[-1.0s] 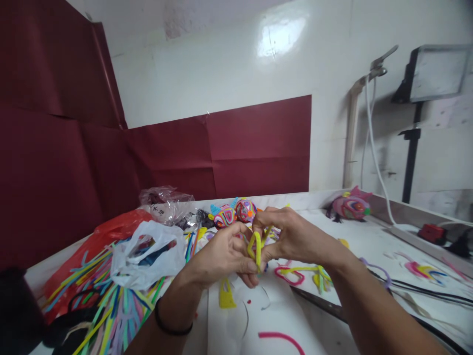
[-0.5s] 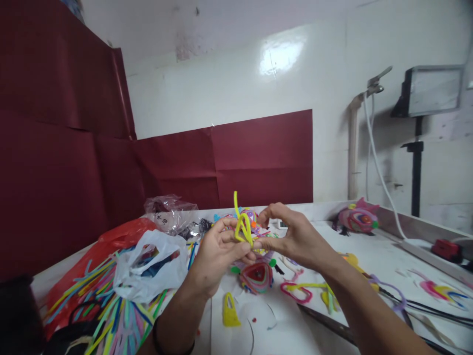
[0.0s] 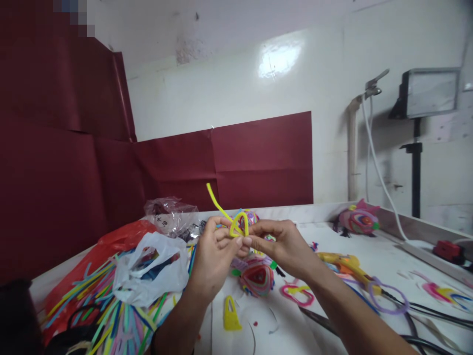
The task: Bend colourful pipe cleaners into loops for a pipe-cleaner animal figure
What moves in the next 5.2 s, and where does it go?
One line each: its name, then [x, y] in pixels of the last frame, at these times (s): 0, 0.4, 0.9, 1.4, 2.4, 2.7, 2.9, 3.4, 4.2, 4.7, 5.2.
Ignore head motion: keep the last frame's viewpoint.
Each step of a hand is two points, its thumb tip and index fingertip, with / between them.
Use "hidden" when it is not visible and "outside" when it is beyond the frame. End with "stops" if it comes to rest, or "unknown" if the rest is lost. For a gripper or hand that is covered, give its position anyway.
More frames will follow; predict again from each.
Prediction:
yellow pipe cleaner: [237, 225] [235, 222] [235, 221] [236, 220] [241, 222] [241, 221] [242, 221] [243, 222] [245, 222] [245, 221] [249, 224]
left hand: [246, 236]/[230, 227] [244, 232]/[227, 225] [240, 229]/[235, 230] [236, 227]/[233, 230] [239, 230]/[234, 229] [238, 230]/[234, 230] [241, 231]/[238, 231] [239, 229]/[238, 233] [237, 233]/[240, 235] [237, 237]/[247, 237] [246, 237]/[240, 237]
right hand: [243, 238]/[244, 243] [243, 233]/[242, 240] [243, 231]/[243, 241] [243, 230]/[246, 242] [242, 230]/[248, 244] [242, 228]/[245, 246] [243, 227]/[250, 246] [244, 229]/[254, 246] [246, 230]/[249, 243] [244, 232]/[254, 245] [242, 240]/[248, 252]

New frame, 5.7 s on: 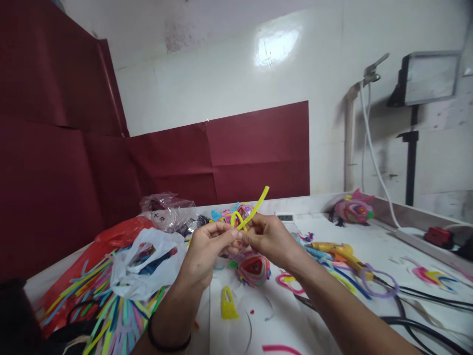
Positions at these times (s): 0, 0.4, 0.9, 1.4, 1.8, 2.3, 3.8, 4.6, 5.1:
left hand: [242, 231]/[235, 233] [238, 229]/[233, 231] [239, 232]/[234, 229] [235, 228]/[229, 225] [234, 227]/[226, 224] [235, 229]/[224, 220] [238, 226]/[227, 223] [239, 226]/[231, 225] [239, 228]/[231, 224]
right hand: [236, 236]/[242, 237] [237, 226]/[242, 226] [239, 219]/[239, 226] [241, 223]/[240, 226] [239, 225]/[241, 227] [241, 225]/[243, 225] [235, 229]/[244, 224] [238, 227]/[244, 219] [243, 227]/[249, 216]

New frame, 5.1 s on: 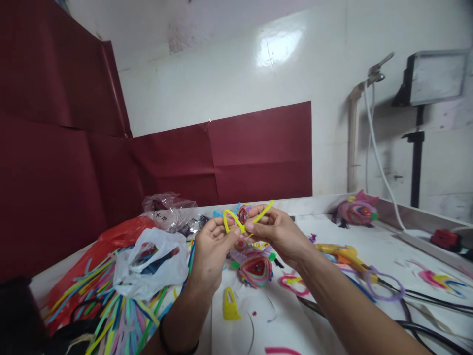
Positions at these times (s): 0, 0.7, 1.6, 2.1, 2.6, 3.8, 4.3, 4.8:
yellow pipe cleaner: [236, 223] [239, 223] [241, 224] [244, 226] [247, 229] [233, 221] [233, 218] [242, 206]
left hand: [242, 228]/[234, 225] [245, 231]/[236, 226] [247, 232]/[238, 226] [251, 237]/[245, 227] [255, 241]/[249, 227] [240, 231]/[234, 221] [238, 227]/[236, 220] [249, 214]/[239, 209]
right hand: [246, 228]/[251, 216] [251, 230]/[255, 215] [252, 229]/[255, 214] [254, 235]/[253, 220] [257, 241]/[247, 221] [236, 235]/[236, 228] [237, 227]/[238, 224] [249, 213]/[248, 212]

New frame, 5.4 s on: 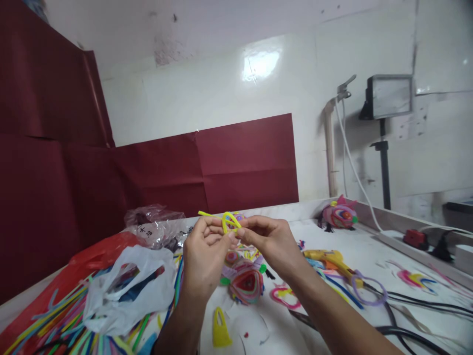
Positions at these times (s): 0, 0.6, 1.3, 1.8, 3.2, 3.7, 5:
yellow pipe cleaner: [230, 224] [230, 222] [231, 219] [232, 219] [235, 222] [238, 224] [242, 224]
left hand: [236, 231]/[224, 226] [232, 229]/[216, 213] [230, 230]/[222, 220] [232, 230]/[222, 222] [230, 229]/[211, 213] [232, 231]/[217, 219] [231, 234]/[229, 231]
right hand: [235, 231]/[236, 230] [238, 231]/[235, 229] [237, 228]/[238, 231] [238, 226]/[239, 231] [234, 230]/[235, 235] [235, 228]/[237, 239] [239, 229]/[250, 245]

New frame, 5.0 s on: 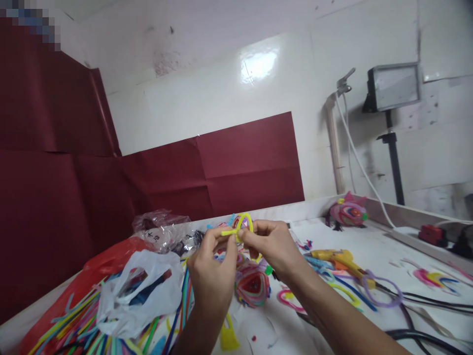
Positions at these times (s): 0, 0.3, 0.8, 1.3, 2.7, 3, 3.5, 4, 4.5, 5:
yellow pipe cleaner: [242, 226] [244, 227] [243, 231] [244, 234] [239, 233] [240, 234] [240, 234] [237, 234] stops
left hand: [232, 237]/[230, 234] [235, 241]/[242, 235] [236, 236]/[231, 236] [241, 238]/[241, 244] [238, 233]/[235, 238] [239, 234]/[235, 237] [238, 234]/[233, 235] [237, 234]/[232, 235] [236, 234]/[230, 235] [241, 232]/[239, 242]
right hand: [240, 231]/[251, 246] [241, 234]/[251, 245] [240, 241]/[248, 249] [238, 244]/[249, 251] [243, 238]/[246, 244] [241, 233]/[246, 243] [243, 235]/[249, 235] [241, 236]/[251, 237] [240, 237]/[246, 240] [238, 236]/[246, 236]

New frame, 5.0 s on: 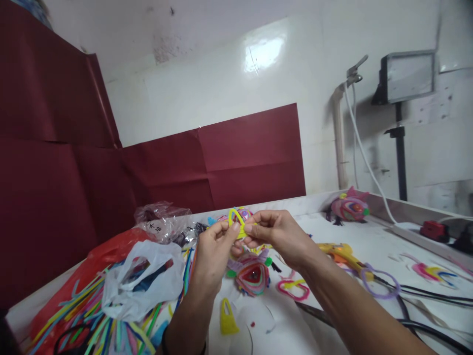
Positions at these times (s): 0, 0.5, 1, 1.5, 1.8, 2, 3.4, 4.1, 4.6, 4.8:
left hand: [243, 224]/[241, 234] [240, 225]/[237, 236] [240, 225]/[239, 234] [239, 225]/[239, 233] [241, 225]/[241, 234] [244, 227]/[245, 233] [235, 225]/[240, 230] [234, 225]/[233, 222] [234, 225]/[231, 222] [233, 225]/[229, 221]
right hand: [240, 227]/[247, 228] [240, 229]/[245, 234] [241, 226]/[243, 231] [243, 225]/[246, 231] [244, 227]/[247, 232] [245, 228]/[246, 230] [237, 231]/[238, 226] [236, 230]/[236, 227] stops

